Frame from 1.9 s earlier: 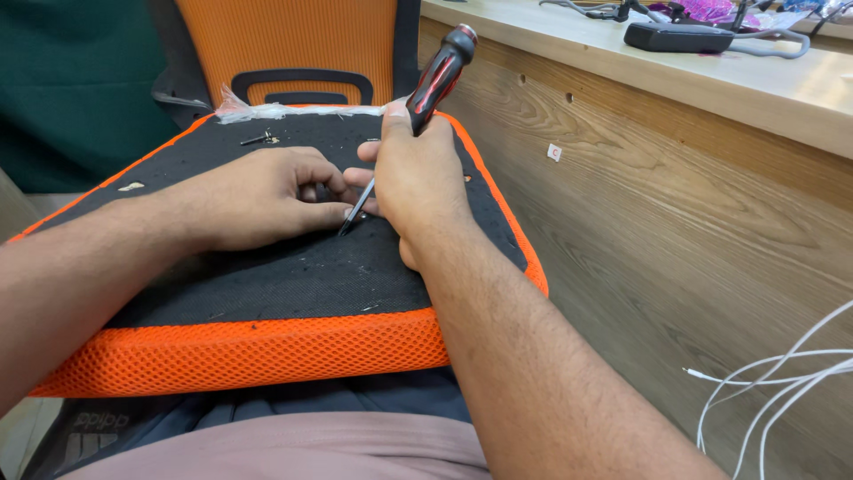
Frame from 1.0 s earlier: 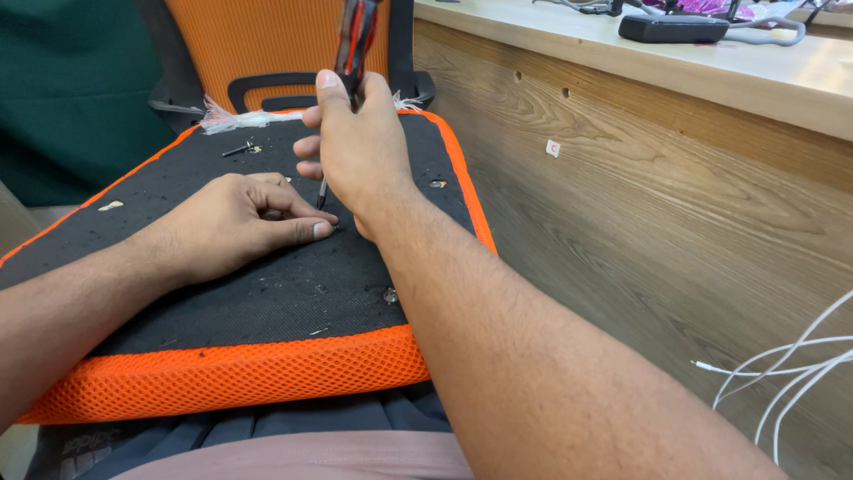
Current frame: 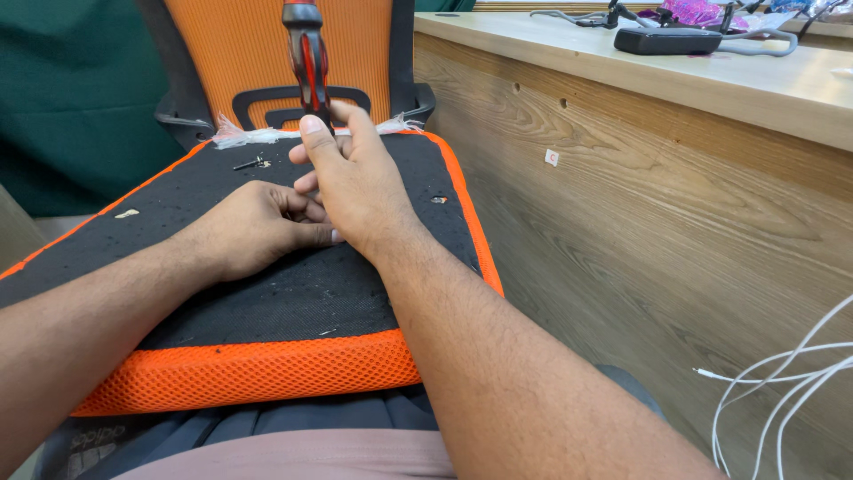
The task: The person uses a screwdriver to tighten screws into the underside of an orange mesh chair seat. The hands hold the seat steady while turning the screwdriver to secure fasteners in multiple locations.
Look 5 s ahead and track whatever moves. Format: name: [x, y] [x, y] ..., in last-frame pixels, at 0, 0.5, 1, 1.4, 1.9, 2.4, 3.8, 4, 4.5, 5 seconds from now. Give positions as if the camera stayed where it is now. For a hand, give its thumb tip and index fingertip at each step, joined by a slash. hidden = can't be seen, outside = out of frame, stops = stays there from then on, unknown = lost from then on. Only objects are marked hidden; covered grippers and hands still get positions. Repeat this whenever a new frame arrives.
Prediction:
red and black screwdriver: [315, 101] [319, 103] [315, 107] [340, 114] [327, 117] [331, 117] [331, 120] [330, 121] [340, 125] [327, 120]
left hand: [339, 235]/[330, 238] [340, 233]/[330, 243] [335, 209]/[344, 208] [337, 206]/[350, 195] [338, 205]/[342, 200] [333, 207]/[339, 202] [334, 205]/[348, 203] [330, 210]/[338, 202] [337, 213]/[331, 213] [329, 205]/[341, 208]
right hand: [310, 121]/[316, 114] [323, 121]/[307, 131] [330, 126]/[308, 145] [323, 120]/[307, 154] [310, 138]/[300, 161] [302, 141]/[294, 162] [314, 155]/[297, 160] [313, 161]/[298, 165] [311, 166]/[299, 167] [312, 170]/[302, 168]

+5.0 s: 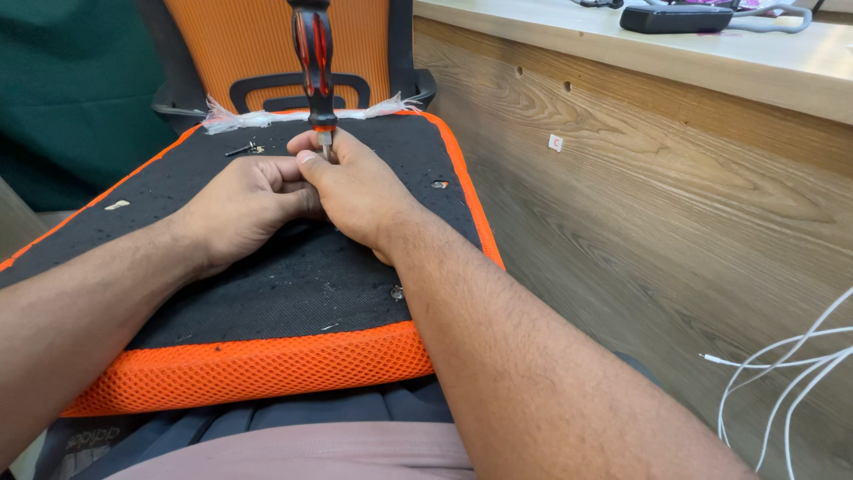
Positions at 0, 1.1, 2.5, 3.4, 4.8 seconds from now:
red and black screwdriver: [320, 104] [295, 103] [314, 101] stops

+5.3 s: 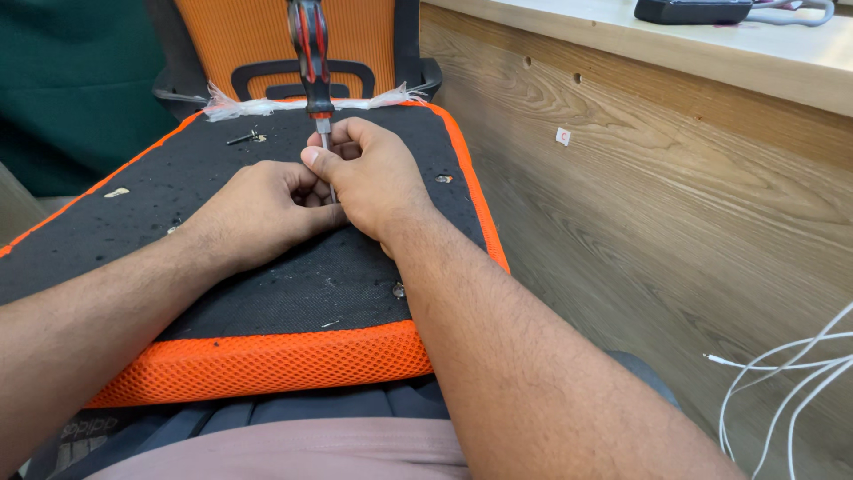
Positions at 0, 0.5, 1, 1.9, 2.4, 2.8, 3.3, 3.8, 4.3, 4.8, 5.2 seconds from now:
red and black screwdriver: [317, 96] [327, 95] [327, 90] [330, 91] [327, 90] [317, 91] [336, 94] [338, 93] [328, 93] [340, 94] [342, 95]
left hand: [349, 211]/[318, 219] [339, 221]/[320, 213] [330, 220]/[319, 200] [334, 219]/[328, 191] stops
right hand: [308, 152]/[311, 152] [317, 141]/[316, 161] [314, 151]/[320, 157] [324, 153]/[316, 151] [321, 155]/[317, 154] [315, 168]/[333, 168] [321, 164]/[337, 165] [322, 160]/[332, 162] [326, 169]/[329, 164] [327, 162]/[325, 161] [328, 162]/[331, 165]

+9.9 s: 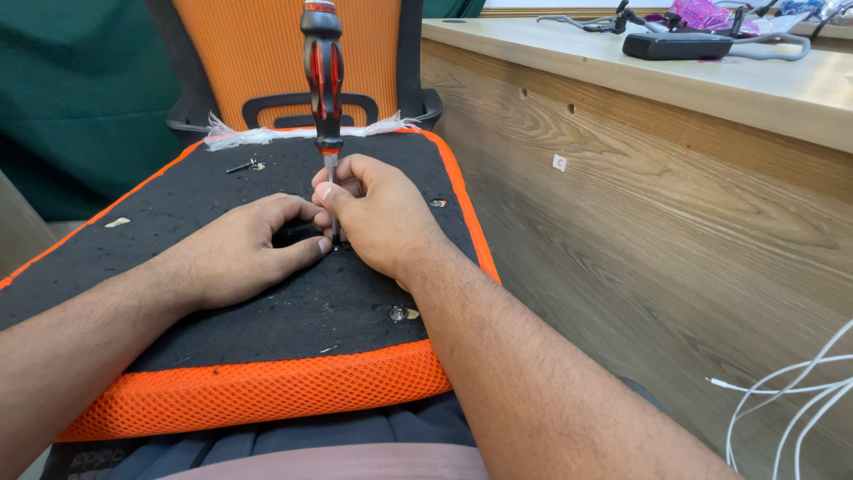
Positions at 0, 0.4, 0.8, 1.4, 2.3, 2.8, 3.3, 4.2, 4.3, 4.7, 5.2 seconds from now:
red and black screwdriver: [328, 125] [337, 125] [329, 123] [324, 124] [332, 127] [342, 113] [387, 96] [248, 125] [240, 121] [228, 130] [237, 129]
orange mesh chair seat with black underside: [275, 261] [275, 261] [275, 261] [275, 261] [272, 256] [293, 243] [349, 237] [328, 243] stops
left hand: [331, 246]/[326, 221] [330, 247]/[327, 227] [333, 246]/[327, 220] [336, 246]/[323, 226] [183, 213]/[150, 210] [169, 219]/[121, 216] [264, 230]/[257, 217] [249, 245]/[248, 242] [245, 250]/[240, 249] [247, 250]/[235, 253] [244, 259]/[230, 258]
right hand: [319, 186]/[314, 187] [319, 188]/[336, 193] [326, 181]/[321, 184] [322, 191]/[328, 192] [317, 191]/[319, 193] [337, 181]/[344, 181] [361, 158]/[377, 163] [223, 190]/[235, 189] [218, 190]/[236, 192] [209, 195]/[225, 202] [210, 194]/[217, 191]

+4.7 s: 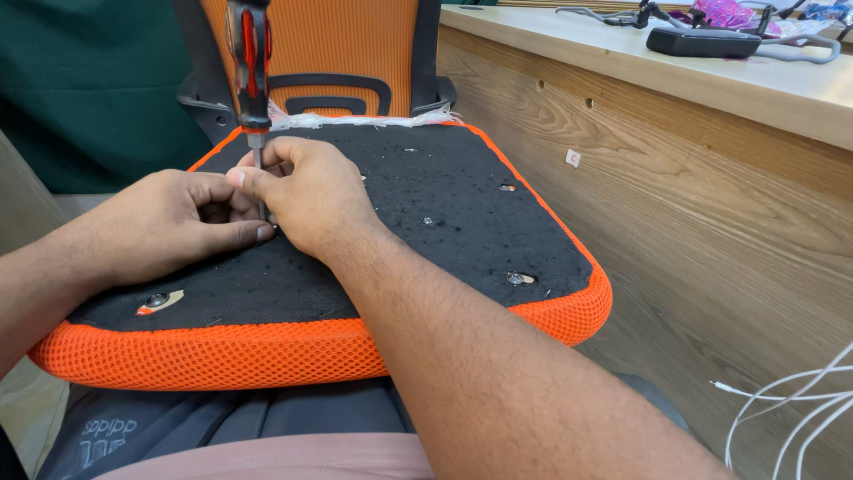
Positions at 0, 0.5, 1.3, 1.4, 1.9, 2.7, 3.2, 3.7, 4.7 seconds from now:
red and black screwdriver: [253, 109] [263, 109] [286, 108] [286, 108] [275, 105] [224, 105] [249, 100] [242, 103] [241, 93]
left hand: [265, 231]/[253, 235] [263, 240]/[249, 239] [220, 271]/[228, 234] [212, 276]/[232, 236] [273, 220]/[265, 224] [265, 227]/[253, 234] [268, 223]/[255, 233] [263, 204]/[266, 208] [266, 194]/[267, 196]
right hand: [233, 174]/[247, 182] [234, 173]/[240, 171] [266, 172]/[270, 174] [265, 171]/[268, 171] [260, 169]/[266, 168] [224, 175]/[257, 167] [233, 169]/[254, 170] [241, 163]/[245, 167] [226, 98]/[223, 61]

